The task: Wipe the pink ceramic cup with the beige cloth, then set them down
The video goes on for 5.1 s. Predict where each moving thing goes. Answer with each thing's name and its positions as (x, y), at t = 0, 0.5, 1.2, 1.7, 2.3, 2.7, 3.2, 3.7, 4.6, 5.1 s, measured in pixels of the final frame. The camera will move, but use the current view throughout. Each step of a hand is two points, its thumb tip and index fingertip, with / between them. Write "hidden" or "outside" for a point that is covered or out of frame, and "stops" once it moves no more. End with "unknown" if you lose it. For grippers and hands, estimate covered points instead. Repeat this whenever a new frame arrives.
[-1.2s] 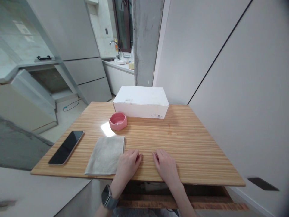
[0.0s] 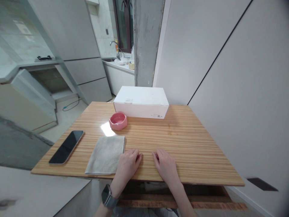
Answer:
pink ceramic cup: (118, 121) (118, 121) (119, 120) (136, 120) (144, 123) (144, 123) (144, 123) (145, 124) (148, 125) (143, 126)
beige cloth: (106, 155) (106, 155) (106, 155) (106, 155) (106, 155) (112, 153) (147, 153) (151, 158) (155, 118) (149, 121)
left hand: (140, 154)/(138, 158) (140, 154)/(138, 158) (126, 121)/(115, 112) (142, 120)/(132, 110) (139, 133)/(131, 123) (124, 152)/(125, 147) (162, 163)/(162, 152) unknown
right hand: (154, 153)/(156, 159) (155, 153)/(156, 159) (155, 154)/(156, 159) (155, 154)/(156, 159) (155, 154)/(156, 159) (154, 153)/(155, 158) (158, 147)/(153, 149) (158, 148)/(153, 149) (157, 123)/(155, 117) (147, 131)/(142, 122)

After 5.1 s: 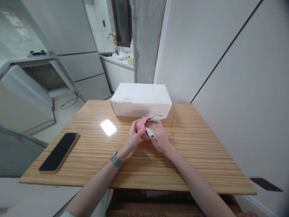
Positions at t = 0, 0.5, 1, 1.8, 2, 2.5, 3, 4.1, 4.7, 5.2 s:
pink ceramic cup: (143, 128) (140, 138) (147, 126) (142, 133) (138, 138) (146, 130) (140, 140) (144, 136) (140, 139) (147, 131)
beige cloth: (152, 128) (148, 134) (155, 127) (152, 133) (149, 137) (159, 134) (152, 140) (158, 136) (153, 139) (161, 133)
left hand: (145, 127)/(143, 120) (142, 122)/(148, 128) (144, 125)/(147, 121) (141, 122)/(148, 126) (143, 122)/(149, 128) (145, 126)/(146, 128) (143, 123)/(150, 128) (145, 126)/(150, 129) (142, 122)/(151, 128) (144, 126)/(149, 124)
right hand: (148, 135)/(143, 124) (144, 146)/(137, 135) (153, 133)/(148, 123) (146, 143)/(141, 133) (142, 149)/(136, 137) (150, 140)/(145, 130) (145, 147)/(140, 138) (149, 145)/(144, 135) (144, 152)/(140, 141) (152, 138)/(147, 134)

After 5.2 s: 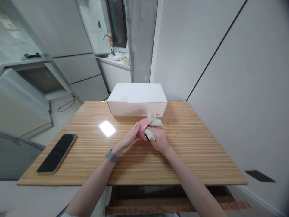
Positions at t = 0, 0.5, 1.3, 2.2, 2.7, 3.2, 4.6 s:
pink ceramic cup: (144, 129) (139, 138) (139, 138) (136, 134) (143, 125) (136, 135) (141, 125)
beige cloth: (152, 127) (148, 131) (148, 131) (146, 129) (153, 124) (146, 129) (153, 125)
left hand: (141, 124)/(146, 122) (141, 123)/(146, 127) (143, 124)/(147, 127) (139, 121)/(146, 125) (140, 125)/(146, 124) (139, 121)/(143, 123) (137, 120)/(139, 118)
right hand: (148, 135)/(143, 132) (143, 146)/(138, 136) (144, 145)/(139, 137) (140, 147)/(135, 135) (144, 137)/(141, 127) (140, 144)/(135, 135) (152, 129)/(148, 122)

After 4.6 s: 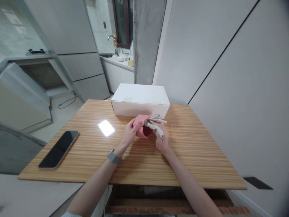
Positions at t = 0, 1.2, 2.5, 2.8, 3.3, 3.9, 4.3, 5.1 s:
pink ceramic cup: (144, 126) (148, 126) (150, 129) (146, 126) (154, 129) (146, 126) (153, 128) (149, 126)
beige cloth: (156, 126) (161, 128) (162, 129) (158, 130) (165, 131) (158, 130) (164, 130) (161, 129)
left hand: (141, 121)/(142, 119) (141, 123)/(141, 118) (151, 136)/(144, 120) (150, 130)/(138, 120) (149, 130)/(144, 122) (149, 128)/(140, 119) (150, 132)/(144, 121) (144, 125)/(142, 117)
right hand: (156, 130)/(151, 123) (165, 121)/(157, 118) (165, 123)/(157, 121) (162, 124)/(153, 120) (167, 124)/(160, 121) (162, 123)/(154, 120) (166, 124)/(159, 120) (165, 123)/(158, 119)

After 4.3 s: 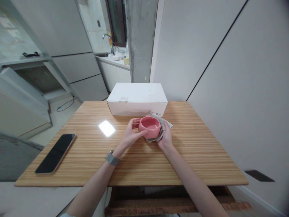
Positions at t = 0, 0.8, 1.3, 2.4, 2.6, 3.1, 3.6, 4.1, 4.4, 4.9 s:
pink ceramic cup: (150, 127) (146, 125) (146, 130) (146, 128) (142, 123) (150, 128) (146, 127) (148, 126) (149, 127) (139, 120)
beige cloth: (162, 128) (159, 128) (159, 129) (159, 127) (156, 126) (162, 127) (159, 127) (162, 124) (160, 122) (149, 134)
left hand: (147, 131)/(141, 120) (141, 124)/(139, 116) (146, 138)/(142, 118) (147, 133)/(142, 118) (144, 127)/(134, 117) (147, 134)/(141, 118) (150, 137)/(140, 117) (151, 138)/(139, 115) (153, 142)/(142, 116) (146, 130)/(131, 114)
right hand: (164, 122)/(157, 119) (163, 121)/(155, 118) (158, 120)/(151, 120) (160, 121)/(152, 119) (161, 121)/(154, 117) (162, 121)/(155, 118) (161, 122)/(154, 118) (165, 121)/(158, 117) (160, 119)/(154, 117) (155, 123)/(147, 121)

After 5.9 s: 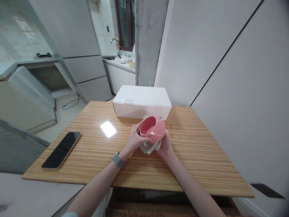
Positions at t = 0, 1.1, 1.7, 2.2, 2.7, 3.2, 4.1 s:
pink ceramic cup: (152, 129) (148, 128) (178, 134) (197, 131) stops
beige cloth: (152, 145) hidden (212, 161) stops
left hand: (152, 140)/(145, 122) (151, 137)/(142, 120) (181, 148)/(174, 123) (201, 142)/(194, 123) unknown

